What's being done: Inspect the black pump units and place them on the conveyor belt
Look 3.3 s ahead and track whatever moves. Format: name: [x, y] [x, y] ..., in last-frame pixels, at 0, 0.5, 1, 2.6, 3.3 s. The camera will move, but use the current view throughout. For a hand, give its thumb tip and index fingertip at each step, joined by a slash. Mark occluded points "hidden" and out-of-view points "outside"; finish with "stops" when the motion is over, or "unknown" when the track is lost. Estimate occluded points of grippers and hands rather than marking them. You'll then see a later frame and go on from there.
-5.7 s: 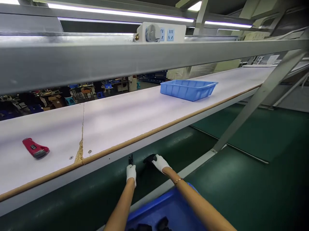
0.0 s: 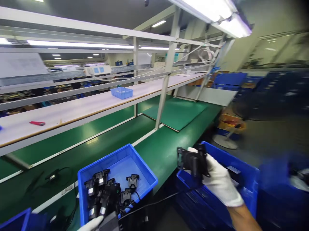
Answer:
black pump with cable and power adapter: hidden [190, 165] [168, 176] [156, 183] [156, 182]

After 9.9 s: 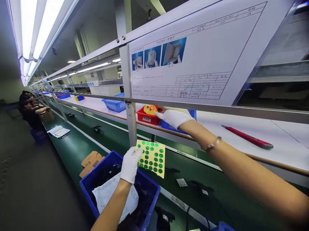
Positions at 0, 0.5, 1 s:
yellow sheet of green round stickers: [151, 158] [254, 218] outside
yellow sheet of red stickers: [151, 110] [160, 107] [160, 107]
left hand: [144, 148]/[145, 151] [245, 209]/[242, 207] unknown
right hand: [159, 117]/[162, 119] outside/[269, 221] unknown

